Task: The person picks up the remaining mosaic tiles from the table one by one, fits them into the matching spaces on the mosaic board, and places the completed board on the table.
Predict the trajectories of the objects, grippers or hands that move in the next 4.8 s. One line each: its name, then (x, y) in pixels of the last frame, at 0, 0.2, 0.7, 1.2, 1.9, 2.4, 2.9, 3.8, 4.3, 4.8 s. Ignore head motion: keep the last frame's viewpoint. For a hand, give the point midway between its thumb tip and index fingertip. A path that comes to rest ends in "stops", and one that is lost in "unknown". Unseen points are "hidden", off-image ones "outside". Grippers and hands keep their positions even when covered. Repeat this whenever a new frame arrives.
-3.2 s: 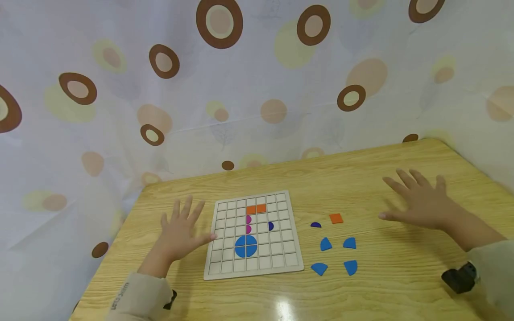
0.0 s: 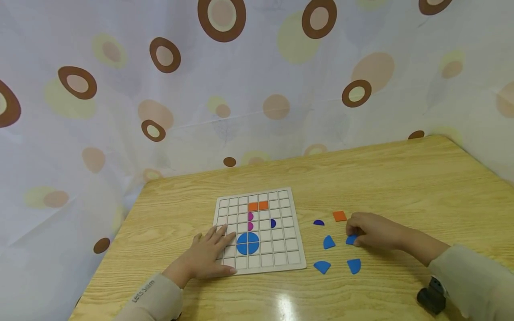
blue quarter-circle tile: (352, 240) (352, 240) (352, 239) (352, 239) (352, 239) (339, 237) (321, 232) (298, 228) (284, 228) (276, 226)
right hand: (352, 237) (352, 237) (353, 237) (354, 237) (352, 236) (341, 233) (325, 228) (302, 225) (289, 222) (281, 222)

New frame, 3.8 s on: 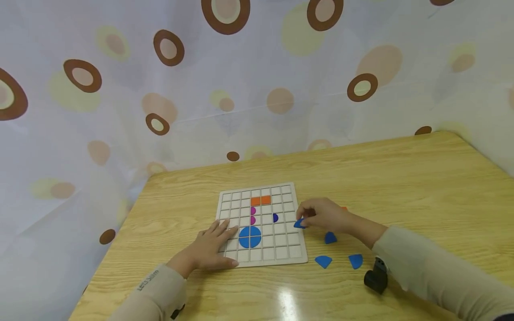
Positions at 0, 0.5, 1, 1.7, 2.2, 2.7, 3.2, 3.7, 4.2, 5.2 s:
blue quarter-circle tile: (300, 224) (286, 223) (277, 221) (269, 227) stops
right hand: (304, 221) (290, 217) (283, 217) (275, 222) (273, 224) (273, 225) (272, 224) (280, 221) (293, 223) (323, 226)

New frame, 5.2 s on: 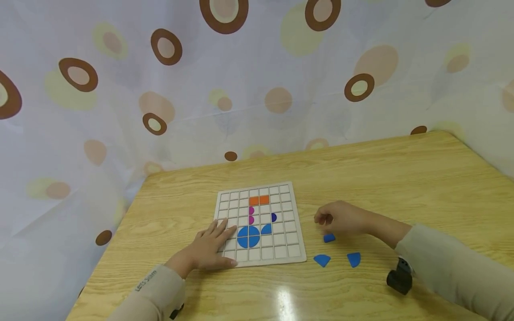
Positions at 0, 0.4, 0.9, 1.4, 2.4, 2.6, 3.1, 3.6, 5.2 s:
blue quarter-circle tile: (328, 238) (328, 238) (327, 236) (327, 235) (326, 230) (325, 229) (322, 228) (314, 227) (290, 226)
right hand: (321, 225) (328, 228) (331, 234) (332, 233) (330, 228) (328, 227) (323, 226) (317, 225) (290, 220)

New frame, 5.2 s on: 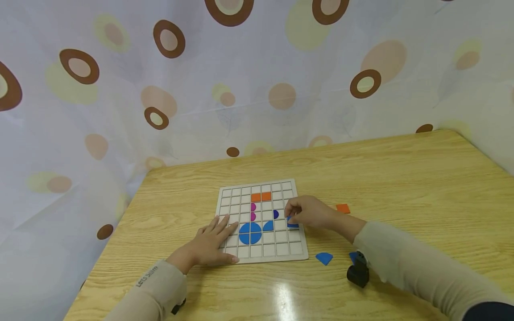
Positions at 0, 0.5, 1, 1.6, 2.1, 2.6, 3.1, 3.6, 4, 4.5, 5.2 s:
blue quarter-circle tile: (292, 224) (286, 223) (282, 224) stops
right hand: (293, 218) (287, 217) (283, 218) (282, 217) (282, 219) (282, 219) (282, 220) (284, 220) (297, 220) (309, 222) (321, 244)

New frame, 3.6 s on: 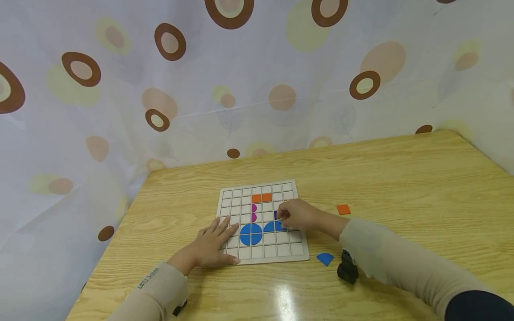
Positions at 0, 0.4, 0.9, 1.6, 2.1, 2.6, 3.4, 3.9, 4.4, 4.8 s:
blue quarter-circle tile: (325, 259) (325, 259) (325, 259) (325, 259) (322, 258) (323, 258) (324, 259) (319, 252) (314, 240) (305, 235)
right hand: (285, 220) (298, 220) (310, 223) (322, 244) (324, 255) (325, 256) (329, 255) (324, 249) (318, 240) (308, 235)

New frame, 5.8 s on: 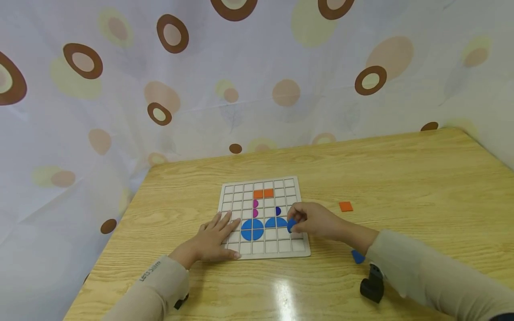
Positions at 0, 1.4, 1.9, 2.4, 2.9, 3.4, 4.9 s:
blue quarter-circle tile: (291, 226) (273, 231) stops
right hand: (295, 224) (277, 227) (276, 226) (274, 228) stops

